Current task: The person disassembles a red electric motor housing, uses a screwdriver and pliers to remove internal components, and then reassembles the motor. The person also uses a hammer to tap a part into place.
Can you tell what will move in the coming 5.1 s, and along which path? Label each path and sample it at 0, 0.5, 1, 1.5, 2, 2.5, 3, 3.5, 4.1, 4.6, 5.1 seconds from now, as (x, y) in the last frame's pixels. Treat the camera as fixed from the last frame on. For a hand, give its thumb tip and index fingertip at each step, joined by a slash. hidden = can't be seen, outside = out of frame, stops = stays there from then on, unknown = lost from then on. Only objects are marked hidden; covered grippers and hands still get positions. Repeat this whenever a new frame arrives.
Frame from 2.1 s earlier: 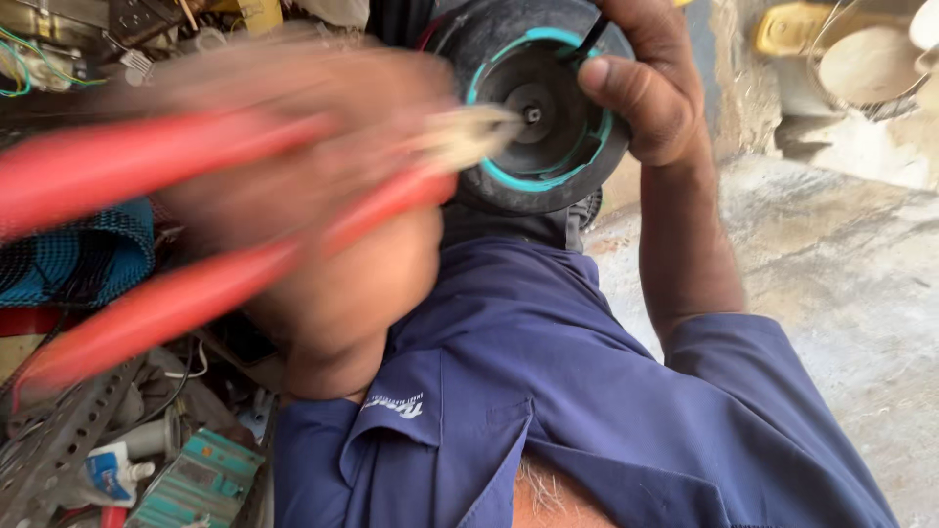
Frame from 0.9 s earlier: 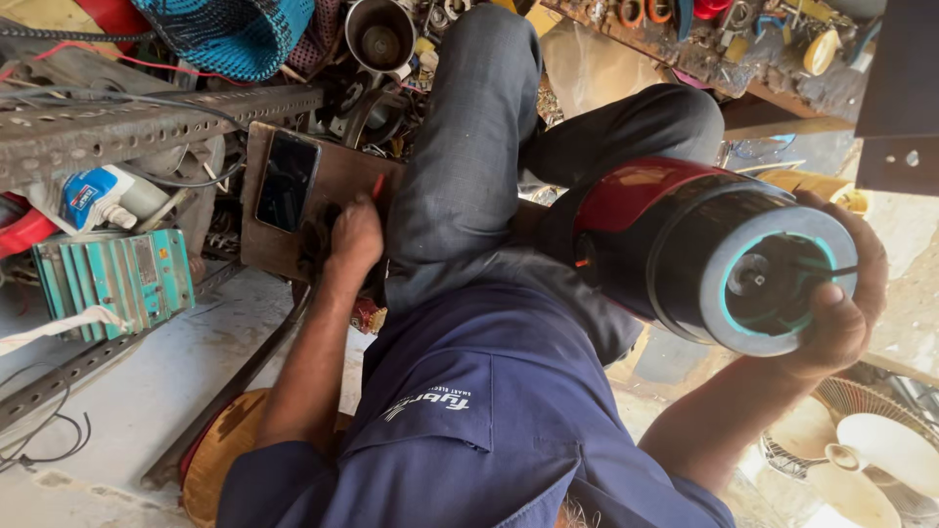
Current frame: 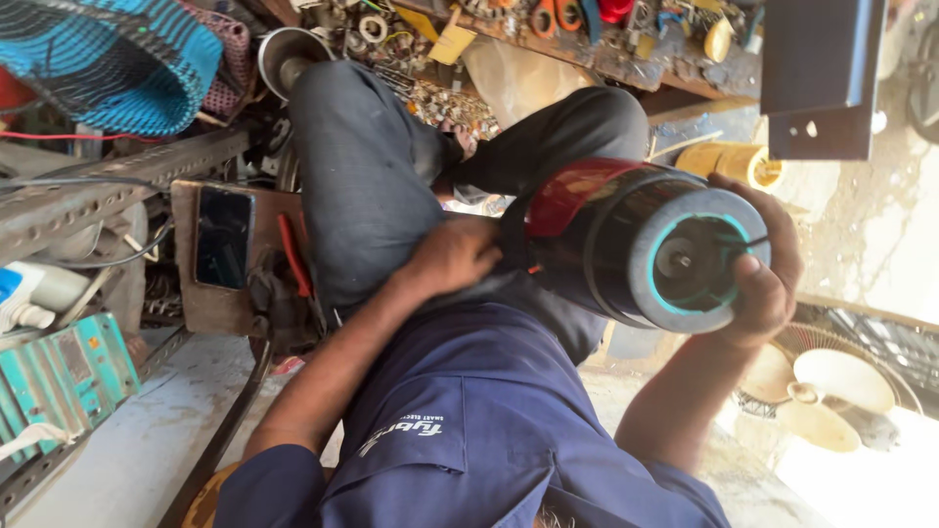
red and black motor housing: (634, 242) (644, 252) (652, 257) (644, 256) (647, 261) (650, 252) (680, 266) (688, 263) (696, 264) (682, 264) (680, 262)
left hand: (496, 254)/(494, 240) (486, 240)/(485, 207) (606, 338)/(595, 160) (616, 317)/(587, 174) (627, 323)/(626, 176) (600, 313)/(614, 176) (625, 323)/(643, 184) (635, 328)/(659, 185) (640, 333)/(672, 190) (621, 330)/(651, 179) (625, 328)/(645, 174)
right hand: (752, 264)/(738, 191) (702, 273)/(690, 199) (638, 257)/(661, 192) (627, 292)/(678, 234) (793, 267)/(747, 232) (624, 277)/(594, 261) (668, 246)/(654, 232) (772, 201)/(719, 184) (841, 175)/(785, 152) (802, 171)/(752, 153) (673, 236)/(621, 218)

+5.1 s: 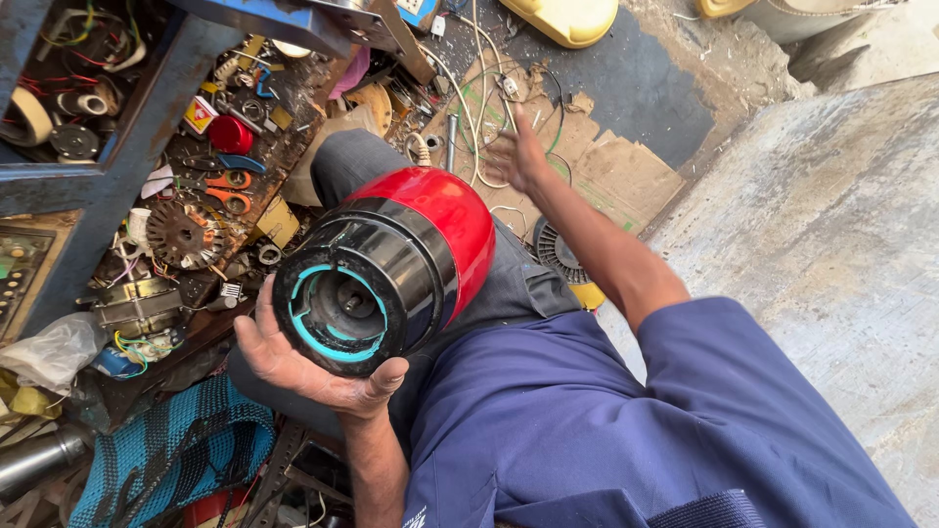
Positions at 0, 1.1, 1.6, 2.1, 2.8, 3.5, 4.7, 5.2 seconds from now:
red and black motor housing: (384, 268) (402, 260) (401, 257) (399, 250) (349, 277) (347, 283) stops
left hand: (405, 365)/(238, 325) (405, 356)/(238, 317) (400, 354)/(240, 315) (438, 337)/(273, 301) (420, 322)/(272, 285) (422, 337)/(260, 294) stops
right hand: (516, 93)/(491, 122) outside/(470, 10) unknown

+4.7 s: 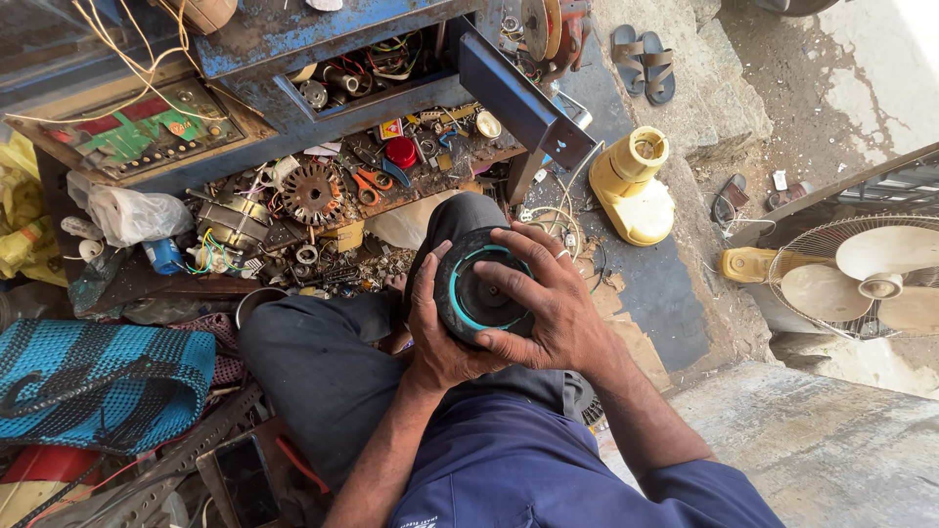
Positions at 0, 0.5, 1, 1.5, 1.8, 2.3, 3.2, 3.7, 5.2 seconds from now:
red and black motor housing: (489, 287) (488, 287) (489, 292) (494, 293) (511, 300) (511, 296) (498, 298) (501, 297) (517, 300)
left hand: (515, 356)/(431, 259) (513, 355)/(432, 260) (514, 360)/(442, 276) (524, 371)/(453, 279) (542, 369)/(473, 274) (546, 363)/(475, 273) (531, 364)/(457, 276) (534, 366)/(460, 275) (520, 375)/(443, 276)
right hand: (477, 344)/(483, 271) (476, 347)/(486, 287) (485, 339)/(491, 299) (487, 322)/(490, 298) (510, 309)/(513, 295) (512, 305)/(507, 294) (498, 311)/(496, 297) (500, 313)/(495, 297) (589, 139)/(573, 144)

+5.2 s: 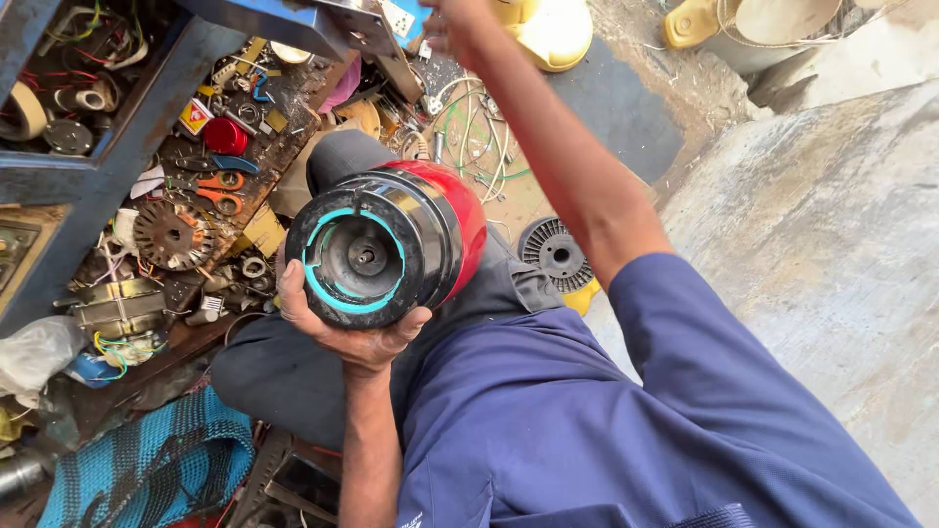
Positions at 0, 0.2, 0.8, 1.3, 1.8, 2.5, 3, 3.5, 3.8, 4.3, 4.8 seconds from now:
red and black motor housing: (384, 243) (388, 234) (374, 242) (376, 244) (386, 236) (377, 234) (371, 235) (363, 237) stops
small oil bottle with nozzle: hidden hidden hidden hidden hidden hidden hidden hidden (540, 127) (453, 212) (430, 224)
left hand: (431, 316)/(286, 268) (443, 303)/(304, 255) (454, 299)/(314, 248) (450, 305)/(309, 258) (453, 303)/(315, 249) (448, 297)/(307, 245) (448, 294)/(310, 239) (449, 292)/(314, 240) (456, 292)/(327, 235) stops
right hand: outside (421, 90)/(422, 88) (469, 194)/(454, 122) (404, 240)/(385, 161) (492, 110)/(450, 78) outside unknown

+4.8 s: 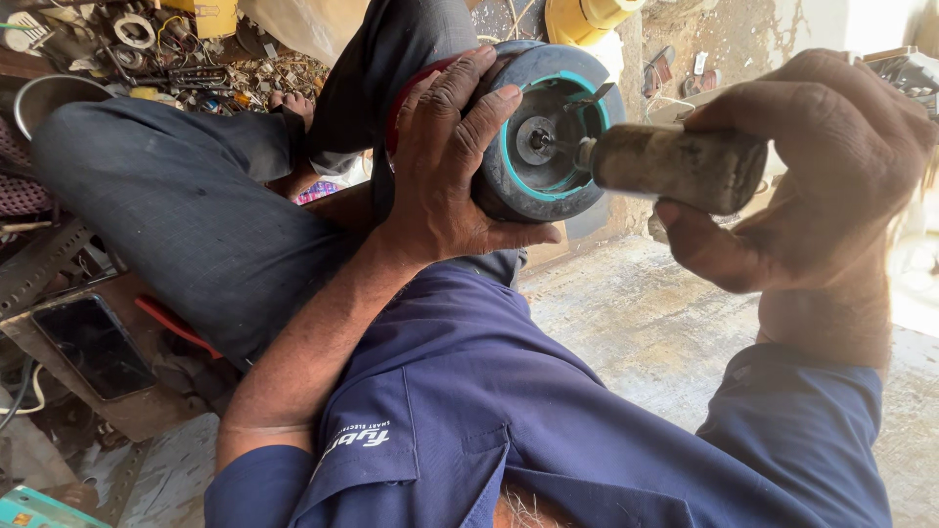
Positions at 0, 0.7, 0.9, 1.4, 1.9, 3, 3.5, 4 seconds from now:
red and black motor housing: (528, 132) (527, 132) (528, 131) (529, 133) (530, 131) (537, 125) (533, 99) (514, 117)
small oil bottle with nozzle: (669, 166) (664, 170) (666, 170) (669, 169) (680, 142) hidden hidden hidden
left hand: (559, 242)/(513, 98) (558, 242)/(512, 95) (560, 243)/(513, 96) (559, 242)/(513, 96) (556, 236)/(510, 92) (537, 238)/(474, 85) (542, 221)/(480, 60) (523, 234)/(449, 80)
right hand: (666, 189)/(717, 108) (662, 194)/(708, 121) (658, 192)/(708, 119) (664, 185)/(708, 119) (709, 165)/(739, 91) unknown

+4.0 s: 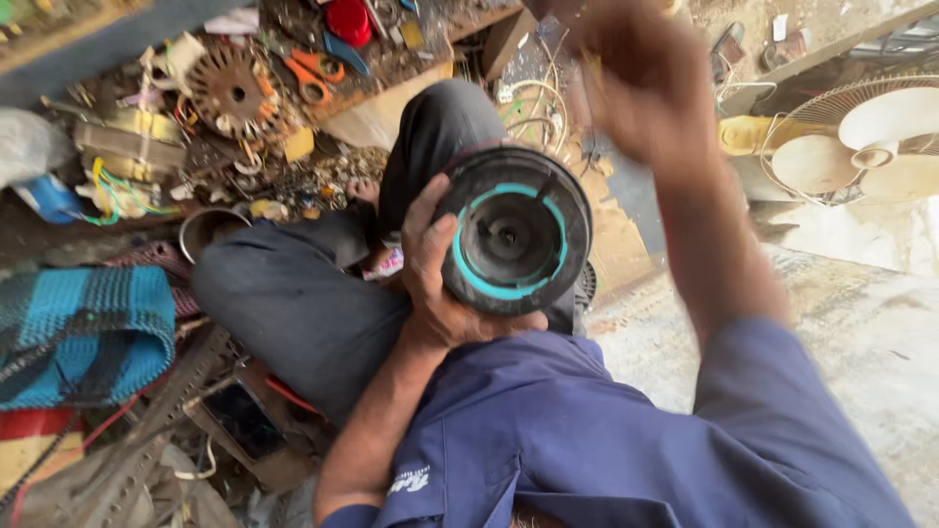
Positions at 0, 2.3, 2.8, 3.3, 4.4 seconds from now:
red and black motor housing: (509, 229) (557, 227) (563, 250) (556, 251) hidden
cream plastic coupler disc: hidden hidden (561, 279) (552, 246) hidden
right hand: (588, 91)/(578, 42) (736, 237)/(554, 141) (688, 249)/(558, 193) (684, 245)/(557, 193) unknown

